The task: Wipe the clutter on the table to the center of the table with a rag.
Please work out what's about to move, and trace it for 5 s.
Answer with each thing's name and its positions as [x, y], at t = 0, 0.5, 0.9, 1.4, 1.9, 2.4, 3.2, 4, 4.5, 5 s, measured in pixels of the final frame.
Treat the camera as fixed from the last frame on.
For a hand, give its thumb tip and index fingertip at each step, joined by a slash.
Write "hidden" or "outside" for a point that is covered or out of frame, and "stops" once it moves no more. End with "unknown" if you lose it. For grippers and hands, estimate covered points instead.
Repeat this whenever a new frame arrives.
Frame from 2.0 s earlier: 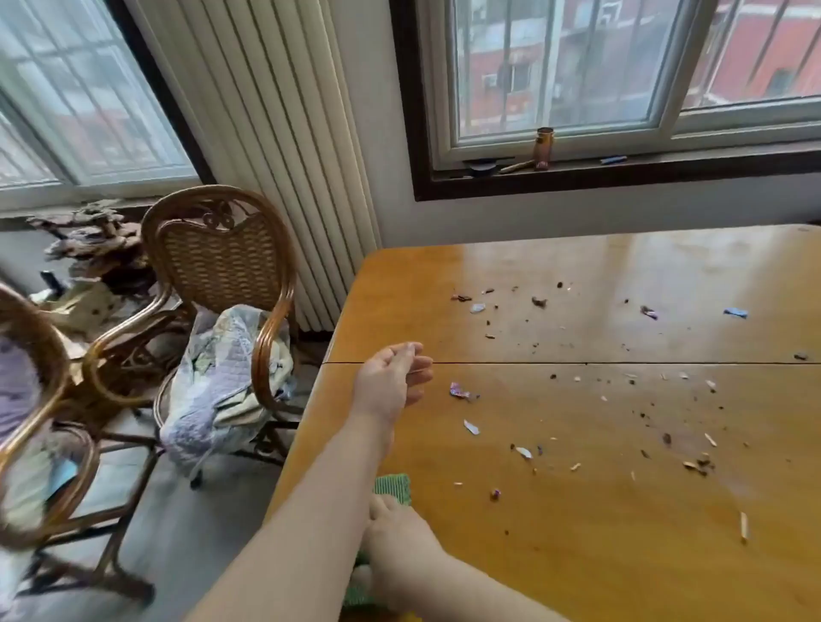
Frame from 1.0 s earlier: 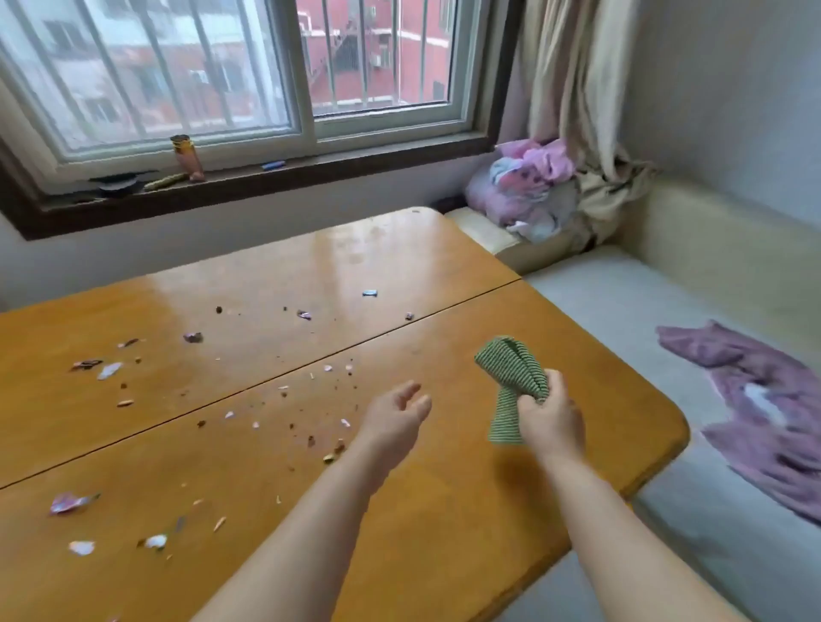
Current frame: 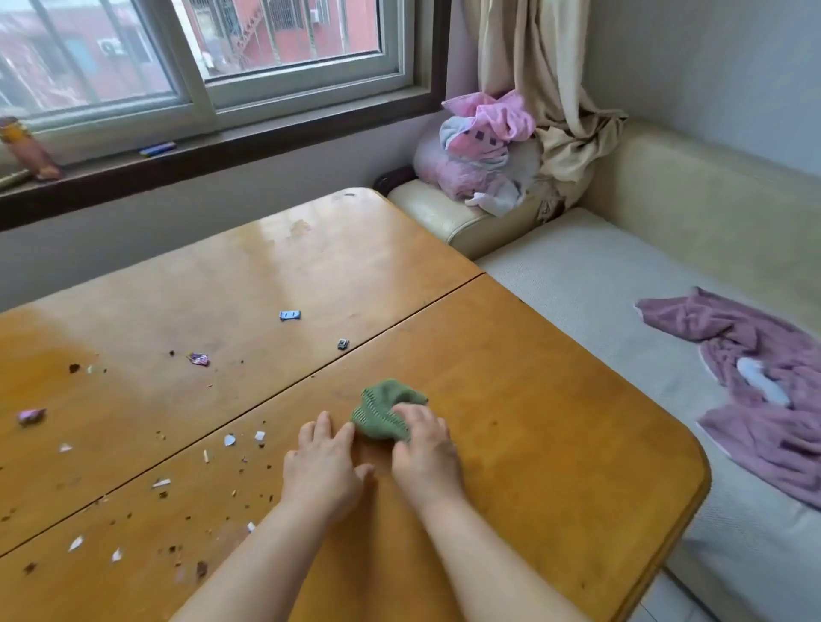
green striped rag: [386, 409] [373, 437] [520, 509] [431, 513] [511, 412] [490, 298] [339, 305] [252, 325] [275, 311] [288, 258]
left hand: [375, 456]/[348, 410] [352, 462]/[329, 408] [351, 466]/[333, 447] [325, 484]/[315, 447] [311, 478]/[298, 436] [316, 405]/[280, 365] [291, 362]/[278, 345] [281, 386]/[274, 368] [272, 346]/[255, 338] [256, 321]/[240, 316]
right hand: [404, 437]/[397, 399] [400, 468]/[391, 430] [528, 568]/[533, 507] [430, 572]/[448, 514] [491, 444]/[519, 415] [480, 321]/[501, 296] [360, 326]/[348, 299] [283, 326]/[256, 304] [302, 323]/[279, 303] [304, 270]/[292, 249]

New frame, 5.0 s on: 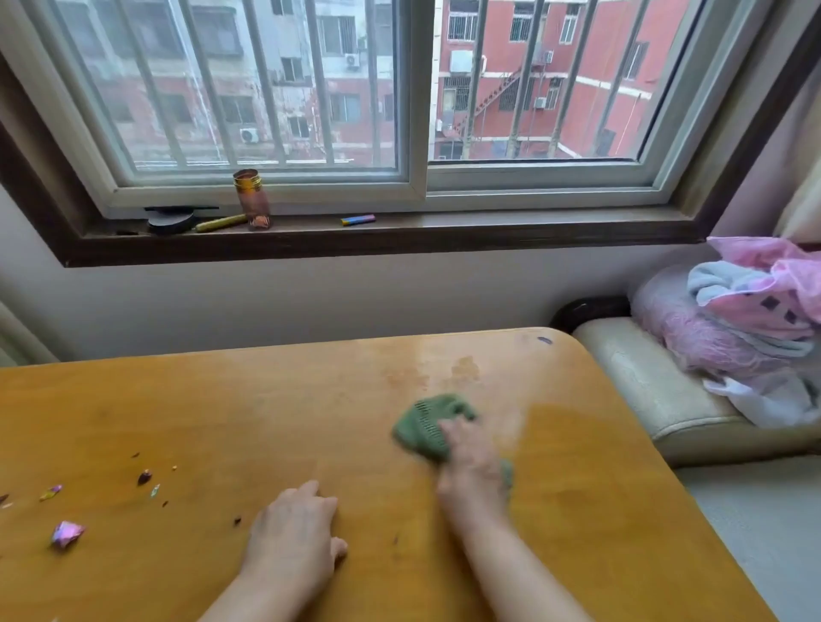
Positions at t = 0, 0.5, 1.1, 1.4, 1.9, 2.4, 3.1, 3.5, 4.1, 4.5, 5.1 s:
green striped rag: [435, 427] [528, 365] [518, 351] [378, 389] [345, 365] [329, 502] outside outside outside outside outside
left hand: [353, 531]/[339, 500] [358, 491]/[336, 427] [356, 495]/[337, 445] [355, 496]/[334, 438] [352, 497]/[334, 438] [298, 472]/[305, 465] outside outside outside outside unknown
right hand: [449, 457]/[444, 414] [523, 383]/[540, 356] [523, 374]/[525, 343] [413, 393]/[387, 361] [365, 380]/[347, 355] [331, 549]/[287, 502] outside outside outside outside unknown

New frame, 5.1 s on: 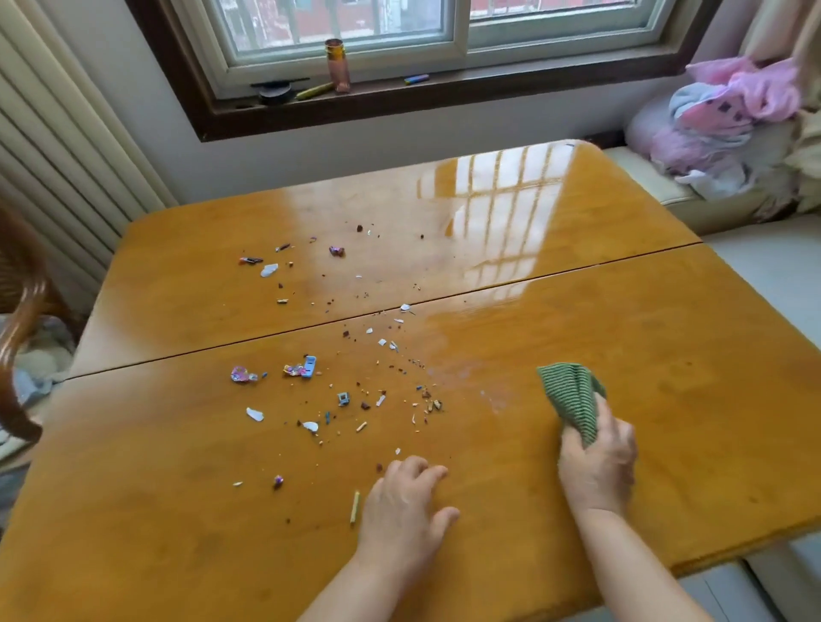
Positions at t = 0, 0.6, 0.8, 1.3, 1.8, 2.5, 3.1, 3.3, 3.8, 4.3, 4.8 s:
green striped rag: [572, 396] [460, 441] [552, 473] [562, 388] [504, 309] [495, 270] [489, 272] [412, 297] [465, 278] [417, 290] [403, 310]
left hand: [459, 498]/[447, 456] [269, 497]/[278, 474] [275, 475]/[284, 448] [320, 401]/[321, 377] [335, 377]/[335, 356] [280, 361]/[271, 342] [244, 371]/[248, 341] [240, 368]/[251, 339] [252, 337]/[251, 316] [268, 332]/[253, 314] [267, 333]/[253, 313]
right hand: [571, 433]/[597, 401] [448, 464]/[482, 446] [522, 499]/[562, 495] [551, 415]/[579, 403] [509, 338]/[517, 308] [499, 290]/[510, 273] [496, 294]/[506, 269] [419, 327]/[420, 297] [455, 297]/[472, 278] [427, 313]/[422, 289] [406, 331]/[398, 312]

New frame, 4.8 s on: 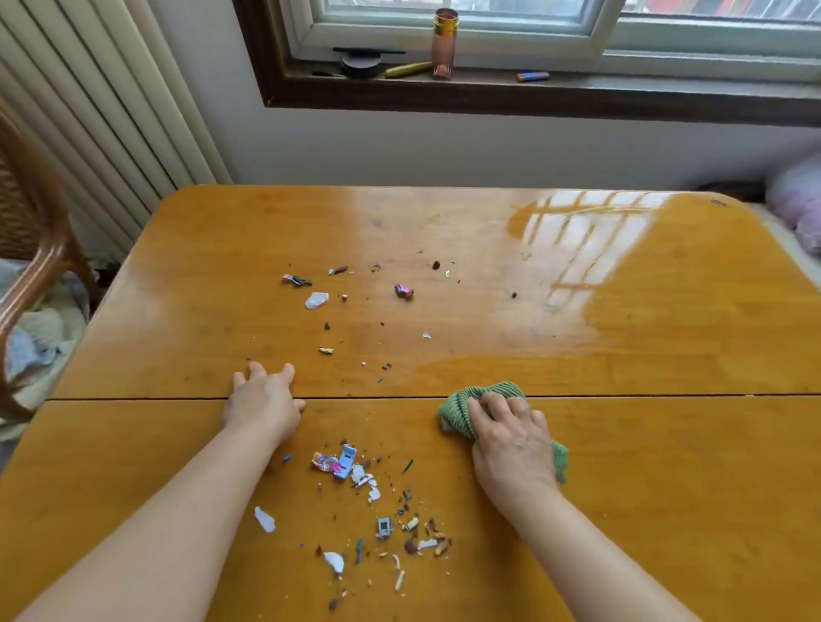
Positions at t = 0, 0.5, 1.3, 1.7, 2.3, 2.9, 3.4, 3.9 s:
green striped rag: [482, 409] [478, 449] [468, 442] [521, 428] [573, 352] [613, 310] [546, 267] [406, 288]
crumpled magenta wrapper: [404, 291] [404, 291] [404, 291] [404, 291] [404, 291] [404, 291] [404, 291] [379, 303]
left hand: [299, 393]/[286, 357] [301, 397]/[285, 358] [301, 397]/[287, 360] [302, 396]/[286, 356] [304, 394]/[287, 358] [319, 361]/[292, 331] [294, 326]/[272, 294] [282, 323]/[276, 300]
right hand: [482, 443]/[474, 410] [478, 507]/[461, 464] [474, 465]/[456, 429] [536, 442]/[524, 398] [576, 374]/[588, 340] [605, 326]/[628, 310] [552, 286]/[553, 257] [427, 314]/[412, 281]

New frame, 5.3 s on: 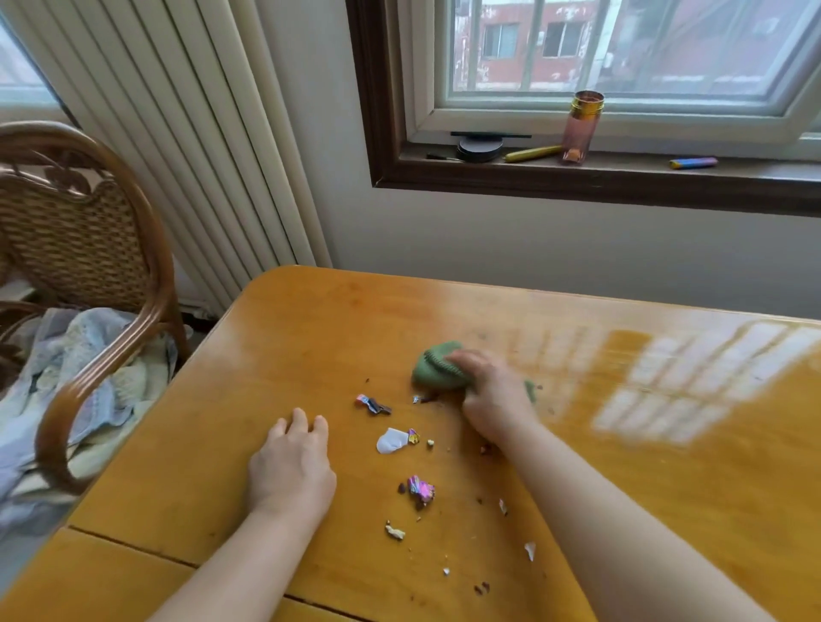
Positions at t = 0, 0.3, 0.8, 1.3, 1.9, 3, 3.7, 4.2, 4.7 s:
green striped rag: [444, 367] [638, 330] [572, 339] [400, 361] [346, 539] outside outside outside outside
crumpled magenta wrapper: [419, 490] [419, 490] [419, 490] [419, 490] [355, 606] outside stops
left hand: [304, 442]/[316, 399] [303, 448]/[319, 397] [295, 452]/[320, 396] [301, 448]/[321, 396] [291, 454]/[317, 399] outside/[278, 595] outside outside outside
right hand: [475, 391]/[444, 356] [637, 355]/[649, 328] [590, 369]/[577, 327] [433, 382]/[399, 353] [382, 578]/[330, 535] outside outside outside outside

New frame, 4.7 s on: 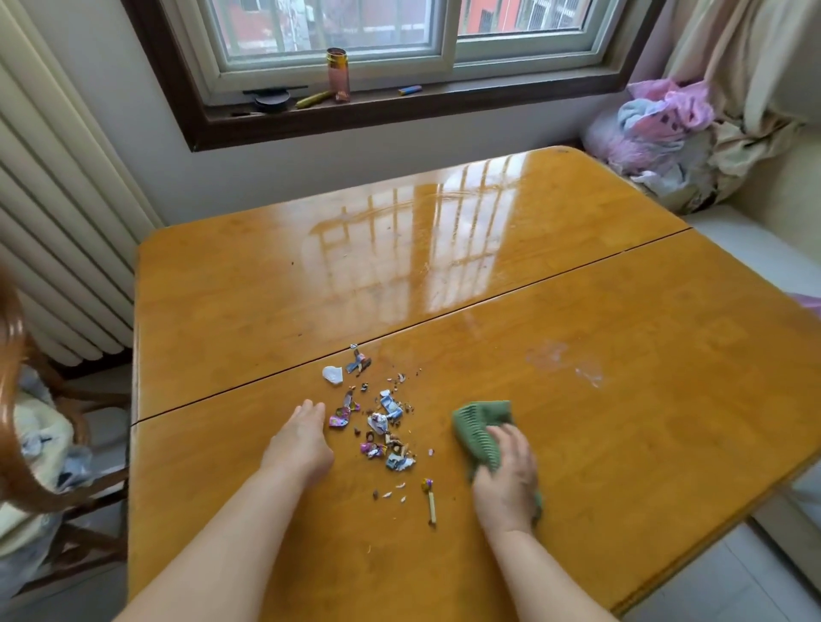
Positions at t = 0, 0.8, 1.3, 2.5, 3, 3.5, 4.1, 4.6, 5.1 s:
green striped rag: [484, 430] [406, 359] [365, 305] [326, 219] [303, 338] [300, 334] [353, 382] [392, 412] [407, 418]
left hand: [308, 442]/[316, 389] [303, 378]/[302, 351] [279, 344]/[276, 328] [229, 332]/[234, 308] [232, 334]/[234, 307] [236, 338]/[235, 313] [290, 426]/[287, 406] [281, 487]/[273, 442] [274, 505]/[264, 453]
right hand: [486, 473]/[486, 432] [418, 381]/[412, 346] [369, 321]/[352, 301] [327, 231]/[321, 208] [337, 328]/[291, 331] [338, 332]/[296, 336] [391, 392]/[347, 382] [421, 437]/[395, 402] [422, 450]/[420, 405]

